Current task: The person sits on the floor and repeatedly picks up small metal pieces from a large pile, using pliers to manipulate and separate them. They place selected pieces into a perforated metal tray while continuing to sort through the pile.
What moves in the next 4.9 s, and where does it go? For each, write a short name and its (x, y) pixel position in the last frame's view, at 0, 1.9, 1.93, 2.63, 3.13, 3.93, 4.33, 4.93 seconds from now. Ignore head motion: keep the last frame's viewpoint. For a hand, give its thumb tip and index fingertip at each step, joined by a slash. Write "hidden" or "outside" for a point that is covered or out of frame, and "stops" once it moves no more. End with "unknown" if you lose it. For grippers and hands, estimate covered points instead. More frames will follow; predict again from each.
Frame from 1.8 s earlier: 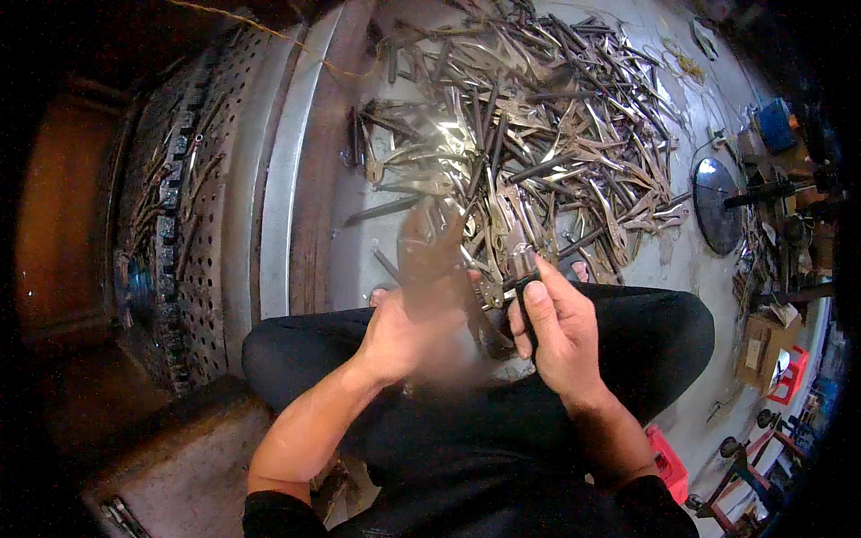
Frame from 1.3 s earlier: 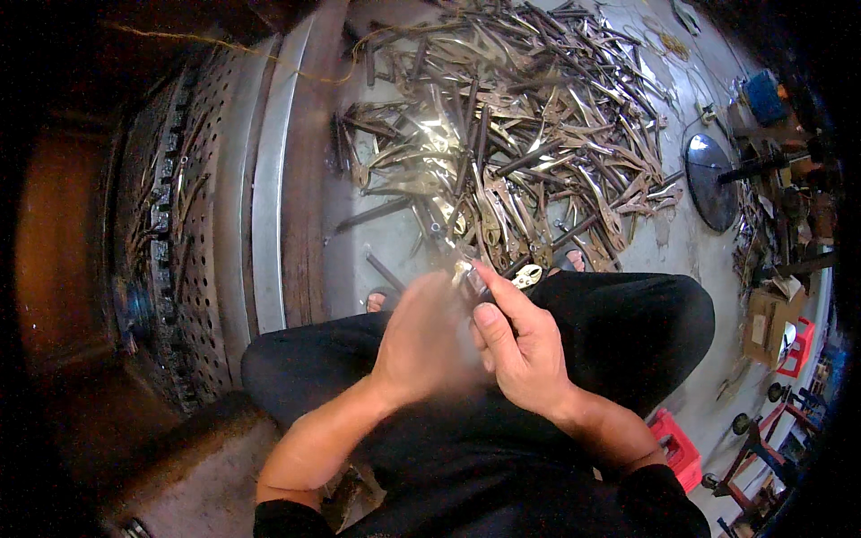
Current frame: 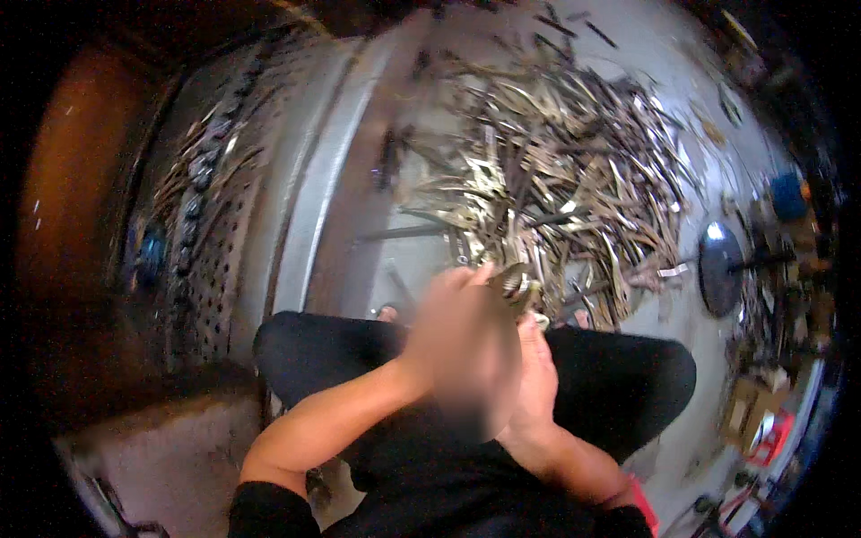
metal locking pliers: (503, 285) hidden hidden (242, 156) stops
black-handled utility knife: hidden (569, 262) (568, 257) (311, 336) (270, 352) hidden hidden hidden
left hand: (485, 322)/(489, 264) (390, 292)/(390, 242) (385, 296)/(384, 242) (372, 420)/(364, 389) (371, 450)/(352, 426) (273, 332)/(275, 335) (243, 370)/(253, 376) (61, 331)/(81, 363)
right hand: (531, 320)/(509, 313) (565, 285)/(570, 279) (564, 282)/(569, 275) (355, 343)/(346, 334) (318, 340)/(302, 339) outside (92, 79)/(111, 52) (118, 79)/(153, 75)

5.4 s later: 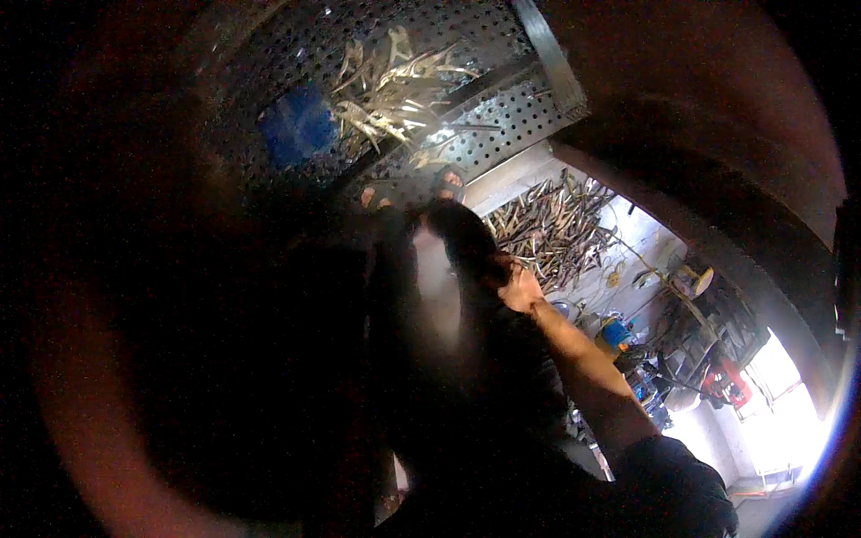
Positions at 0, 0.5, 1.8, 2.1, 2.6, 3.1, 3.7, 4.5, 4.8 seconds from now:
bunch of long dark coil springs: hidden hidden hidden hidden (454, 213) (447, 225) (516, 237) (510, 252) (518, 263)
dark coil spring: hidden hidden hidden hidden hidden (523, 229) (525, 249) hidden hidden
left hand: (383, 383)/(364, 375) (384, 388)/(362, 374) (349, 374)/(314, 357) (436, 310)/(423, 298) (455, 211)/(434, 222) (448, 211)/(438, 207) (511, 242)/(514, 231) (502, 255)/(509, 243) (511, 266)/(511, 255)
right hand: (495, 285)/(498, 261) (491, 271)/(493, 248) (503, 351)/(505, 346) (501, 321)/(501, 319) (508, 249)/(510, 243) (512, 237)/(528, 239) (515, 258)/(517, 255) (526, 292)/(533, 290) (521, 286)/(526, 285)

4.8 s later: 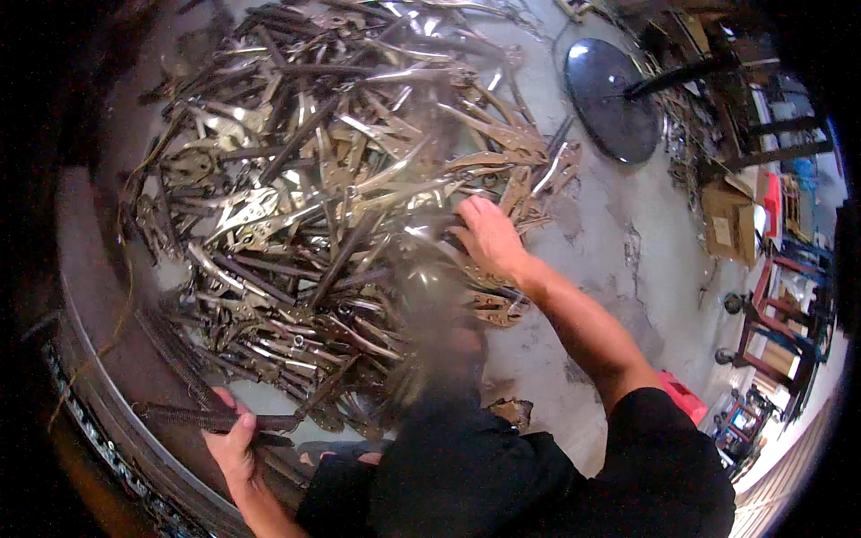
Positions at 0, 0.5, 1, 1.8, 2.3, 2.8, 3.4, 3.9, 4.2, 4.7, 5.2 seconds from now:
bunch of long dark coil springs: (215, 417) (240, 380) (280, 411) (314, 398) (303, 324) (256, 356) (251, 329) (276, 337) (280, 377) (269, 377) (286, 387)
small bunch of dark coil springs: hidden hidden (436, 56) (370, 72) (304, 279) hidden hidden hidden hidden hidden hidden
long dark coil spring: hidden hidden hidden hidden (293, 153) (311, 147) (256, 284) hidden hidden hidden hidden
thick bunch of dark coil springs: hidden hidden hidden hidden hidden hidden hidden hidden (353, 59) outside (288, 20)
left hand: (249, 417)/(229, 398) (242, 389)/(242, 350) (308, 412)/(307, 411) (350, 398)/(340, 392) (314, 313)/(313, 299) (263, 343)/(261, 336) (274, 321)/(271, 313) (274, 317)/(275, 312) (268, 361)/(271, 351) (276, 375)/(275, 361) (293, 385)/(291, 376)
right hand: (458, 232)/(458, 213) (473, 152)/(471, 139) (455, 57)/(458, 47) (413, 58)/(408, 52) (356, 329)/(349, 300) (357, 138)/(343, 119) (305, 312)/(316, 281) (289, 267)/(292, 245) (377, 55)/(358, 43) (301, 11)/outside (283, 39)/(296, 36)

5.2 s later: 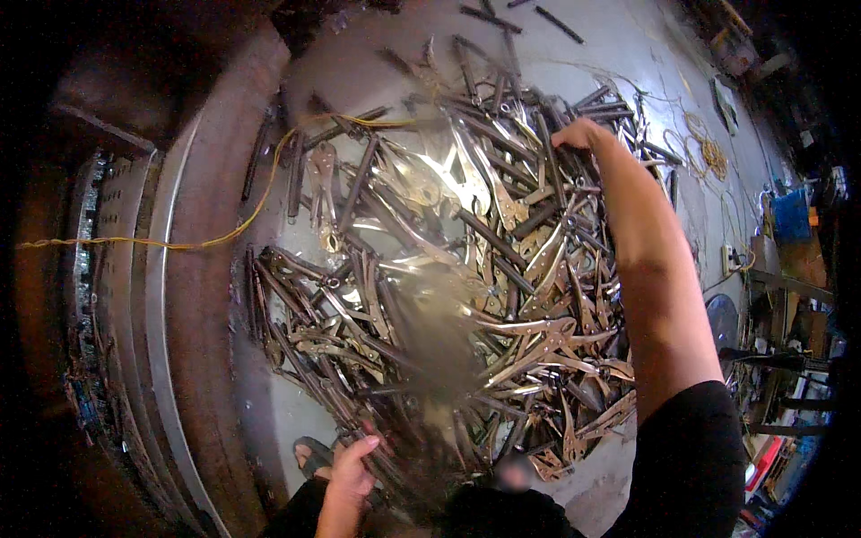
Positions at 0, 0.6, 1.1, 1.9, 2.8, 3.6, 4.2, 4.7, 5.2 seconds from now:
bunch of long dark coil springs: (366, 437) (367, 450) (352, 434) (325, 477) (341, 468) (333, 435) (391, 338) (386, 389) (124, 413)
thick bunch of dark coil springs: (565, 128) (574, 110) (708, 229) (744, 334) (555, 379) (637, 360) (451, 349) (410, 372) (127, 408)
left hand: (372, 439)/(369, 426) (372, 448)/(368, 434) (358, 438)/(352, 419) (332, 476)/(319, 441) (363, 477)/(357, 441) (348, 436)/(345, 412) (413, 352)/(411, 345) (392, 352)/(415, 352) (105, 409)/(122, 374)
right hand: (552, 142)/(558, 145) (567, 143)/(572, 138) (706, 207)/(702, 200) (743, 319)/(736, 282) (530, 376)/(524, 362) (607, 380)/(617, 353) (427, 375)/(425, 363) (395, 359)/(389, 341) (91, 382)/(102, 330)

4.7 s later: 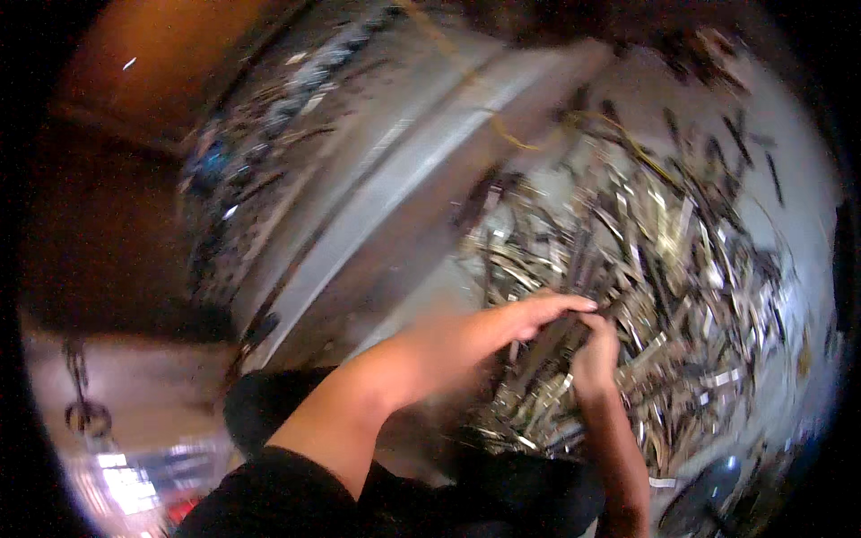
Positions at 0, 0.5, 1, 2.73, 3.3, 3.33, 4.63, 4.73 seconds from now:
bunch of long dark coil springs: (558, 330) (372, 178) (291, 94) hidden hidden hidden hidden hidden
thick bunch of dark coil springs: (585, 330) (391, 177) hidden hidden hidden hidden hidden hidden
handful of dark coil springs: hidden hidden hidden (477, 194) (513, 189) (512, 186) (527, 167) (538, 153)
handful of hooked coil springs: hidden hidden hidden (645, 267) (618, 211) (615, 208) (596, 194) (593, 193)
left hand: (589, 307)/(594, 320) (369, 157)/(410, 152) (266, 64)/(287, 62) (481, 201)/(468, 199) (519, 208)/(503, 200) (517, 209)/(503, 202) (526, 185)/(522, 185) (536, 169)/(530, 166)
right hand: (589, 313)/(586, 300) (377, 128)/(409, 108) (364, 70)/(352, 95) (628, 280)/(628, 277) (619, 200)/(629, 197) (617, 200)/(629, 197) (592, 209)/(610, 208) (590, 212)/(606, 211)

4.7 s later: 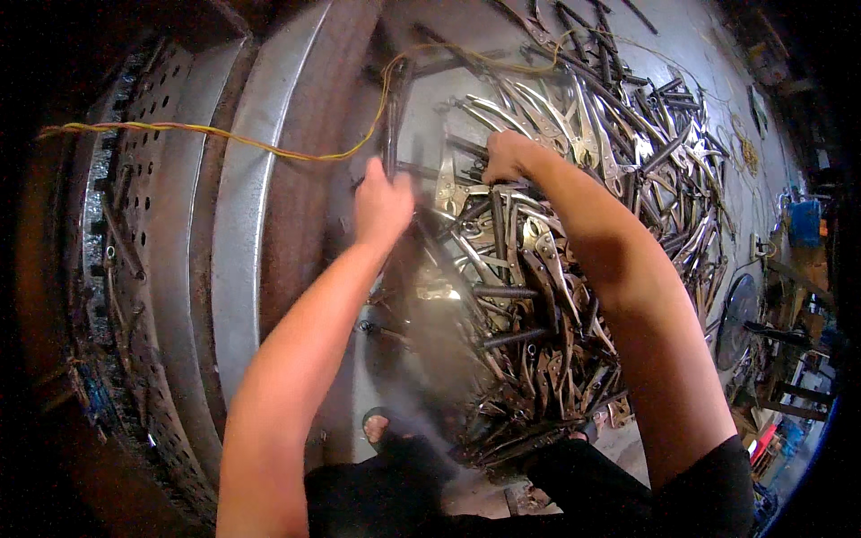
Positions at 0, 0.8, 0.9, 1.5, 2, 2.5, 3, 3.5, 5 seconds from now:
handful of dark coil springs: (390, 155) (405, 120) (397, 119) (432, 102) (449, 52) (432, 95) (469, 277) outside hidden
handful of hooked coil springs: (478, 155) (464, 154) (469, 154) (711, 321) (671, 446) (660, 430) (647, 348) outside hidden
dark coil spring: hidden hidden hidden hidden hidden hidden hidden (84, 464) (239, 381)
left hand: (400, 177)/(389, 175) (409, 139)/(394, 128) (412, 132)/(394, 126) (440, 131)/(421, 128) (462, 67)/(432, 66) (430, 127)/(416, 125) (480, 335)/(478, 324) unknown
right hand: (488, 180)/(503, 165) (488, 179)/(492, 158) (499, 185)/(509, 161) (710, 319)/(693, 321) (663, 457)/(662, 441) (650, 446)/(648, 431) (650, 363)/(631, 351) outside (219, 236)/(234, 215)

